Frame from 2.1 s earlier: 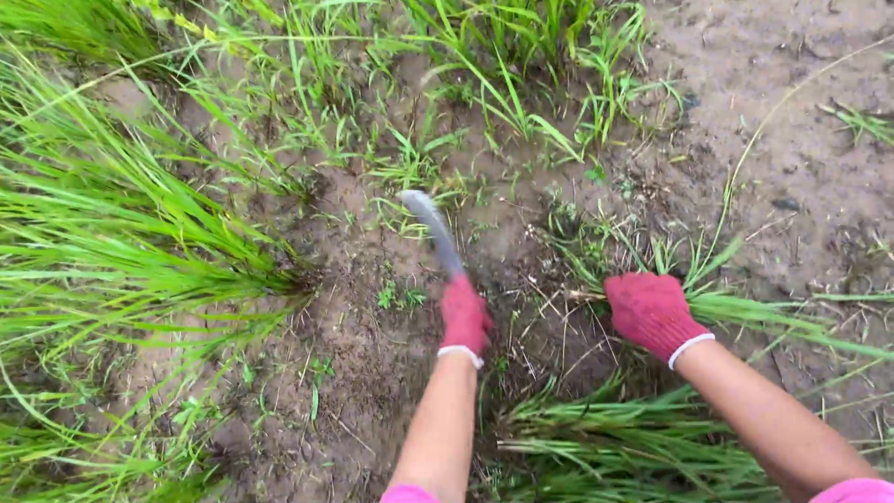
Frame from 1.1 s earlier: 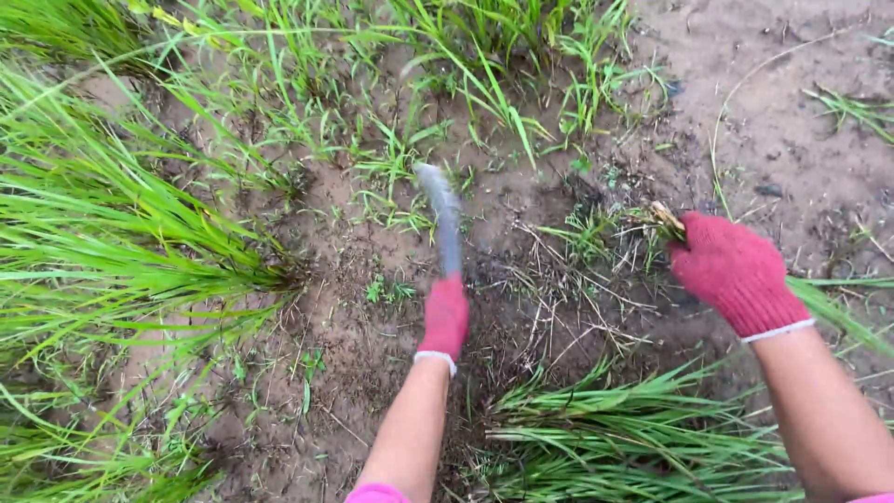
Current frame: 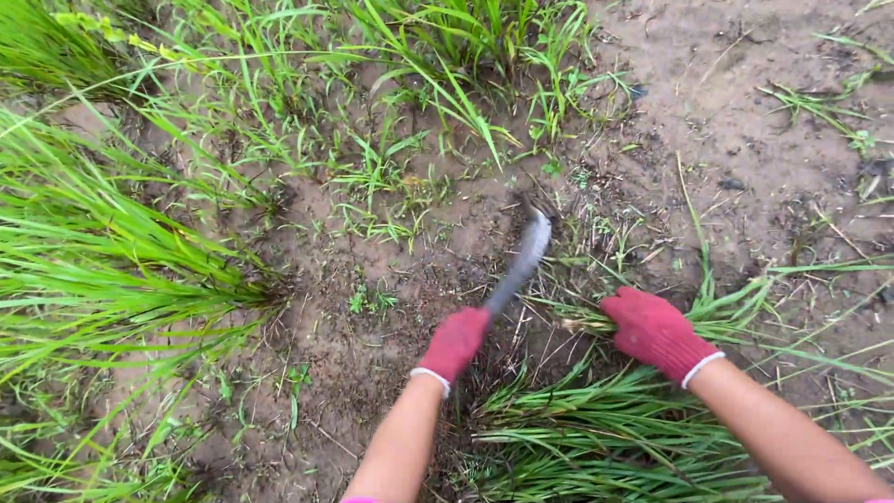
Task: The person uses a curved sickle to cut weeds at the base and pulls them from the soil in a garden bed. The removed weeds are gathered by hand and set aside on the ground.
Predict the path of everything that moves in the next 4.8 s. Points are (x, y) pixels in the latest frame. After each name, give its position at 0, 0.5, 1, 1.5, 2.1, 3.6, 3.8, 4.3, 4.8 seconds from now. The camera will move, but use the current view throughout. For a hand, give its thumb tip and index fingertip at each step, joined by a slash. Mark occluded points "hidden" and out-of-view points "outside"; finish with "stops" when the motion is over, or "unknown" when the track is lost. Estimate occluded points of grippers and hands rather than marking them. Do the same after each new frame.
curved metal sickle: (521, 270) (467, 253) (552, 274) (503, 297) (431, 293) (365, 345) (380, 328) (296, 331) (384, 310)
thin bunch of long grass: (691, 324) (748, 311) (772, 288) (687, 275) (665, 398) (610, 398) stops
left hand: (491, 313)/(484, 337) (468, 307)/(474, 325) (517, 302)/(509, 320) (490, 348)/(479, 366) (452, 380)/(444, 389) (356, 373)/(365, 385) (363, 356)/(368, 367) (312, 365)/(324, 404) (372, 367)/(378, 379)
right hand: (625, 332)/(615, 316) (663, 295)/(668, 279) (690, 273)/(700, 271) (594, 260)/(591, 240) (607, 428)/(587, 420) (503, 463)/(491, 401) (509, 453)/(495, 395) (500, 451)/(492, 393) (502, 447)/(490, 405)

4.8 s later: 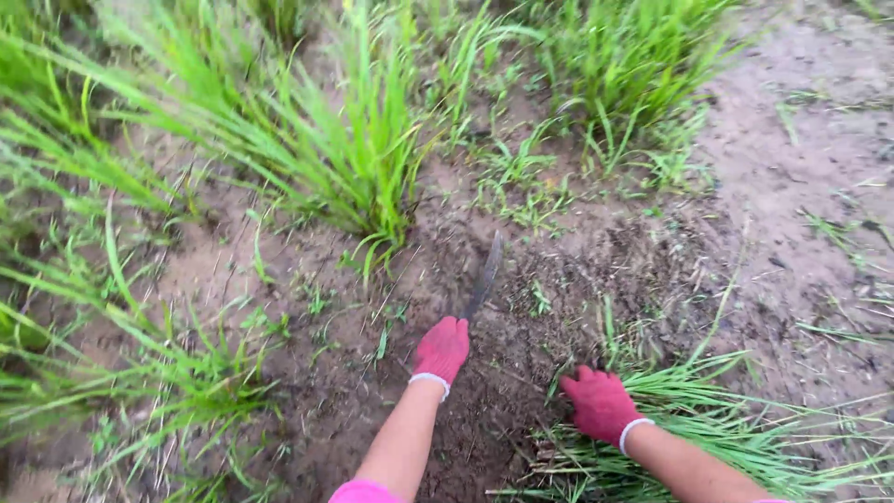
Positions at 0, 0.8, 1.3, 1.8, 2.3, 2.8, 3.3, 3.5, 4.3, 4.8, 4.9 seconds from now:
curved metal sickle: (487, 275) (505, 292) (396, 296) (295, 229) (277, 194) (297, 182) (220, 160) (347, 263) (361, 225) (378, 265) (356, 225)
thick clump of long grass: (356, 161) (356, 161) (356, 161) (356, 161) (436, 219) (435, 234) (443, 232) (450, 231) (480, 242) (488, 259) (501, 271)
left hand: (462, 321)/(455, 338) (478, 314)/(467, 317) (363, 295)/(350, 304) (296, 272)/(303, 285) (272, 244)/(281, 255) (290, 244)/(294, 258) (262, 218)/(271, 235) (307, 265)/(304, 279) (330, 276)/(327, 276) (336, 293)/(333, 306) (318, 269)/(320, 283)
right hand: (570, 417)/(564, 380) (577, 393)/(558, 371) (570, 391)/(572, 373) (408, 338)/(409, 332) (398, 247)/(406, 250) (395, 251)/(401, 250) (403, 249)/(405, 248) (411, 255)/(412, 254) (435, 264)/(435, 260) (448, 282)/(446, 282) (461, 294)/(459, 294)

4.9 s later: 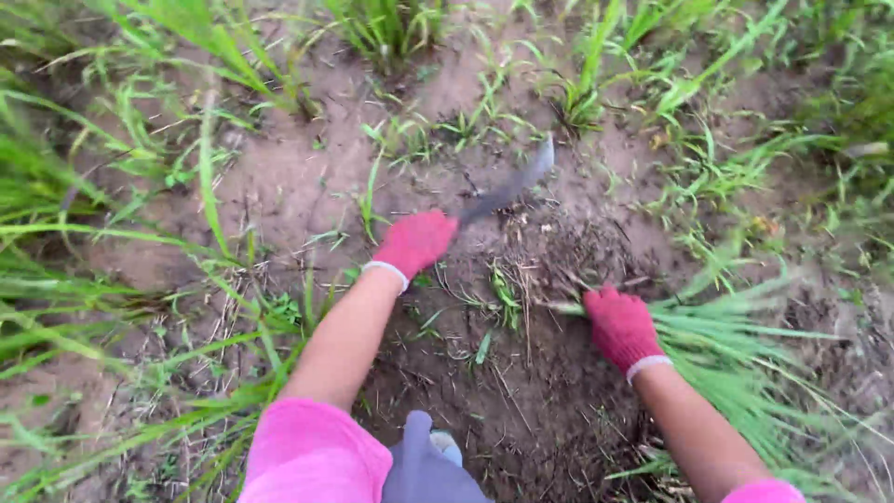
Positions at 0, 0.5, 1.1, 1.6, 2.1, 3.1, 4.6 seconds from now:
curved metal sickle: (508, 190) (476, 255) (456, 200) (520, 226) (493, 121) (617, 230) (697, 301)
thick clump of long grass: (705, 347) (722, 375) (601, 337) (703, 388) (767, 451) (814, 405) (788, 465)
left hand: (447, 233)/(439, 245) (427, 269)/(407, 282) (411, 250)/(398, 262) (459, 262)/(451, 266) (477, 173)/(474, 188) (579, 256)/(577, 274) (666, 321)/(634, 331)
right hand: (598, 313)/(594, 310) (626, 363)/(609, 349) (503, 306)/(501, 258) (584, 372)/(580, 366) (680, 395)/(677, 385) (714, 330)/(714, 321) (722, 377)/(727, 370)

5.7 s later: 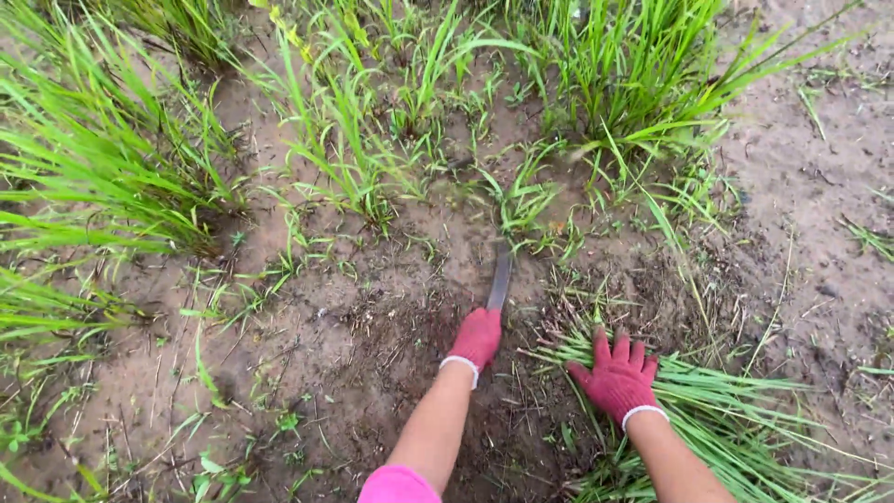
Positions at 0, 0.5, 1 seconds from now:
curved metal sickle: (500, 277) (461, 244) (532, 292)
left hand: (492, 308)/(496, 326) (479, 297)/(485, 316) (527, 315)/(515, 341)

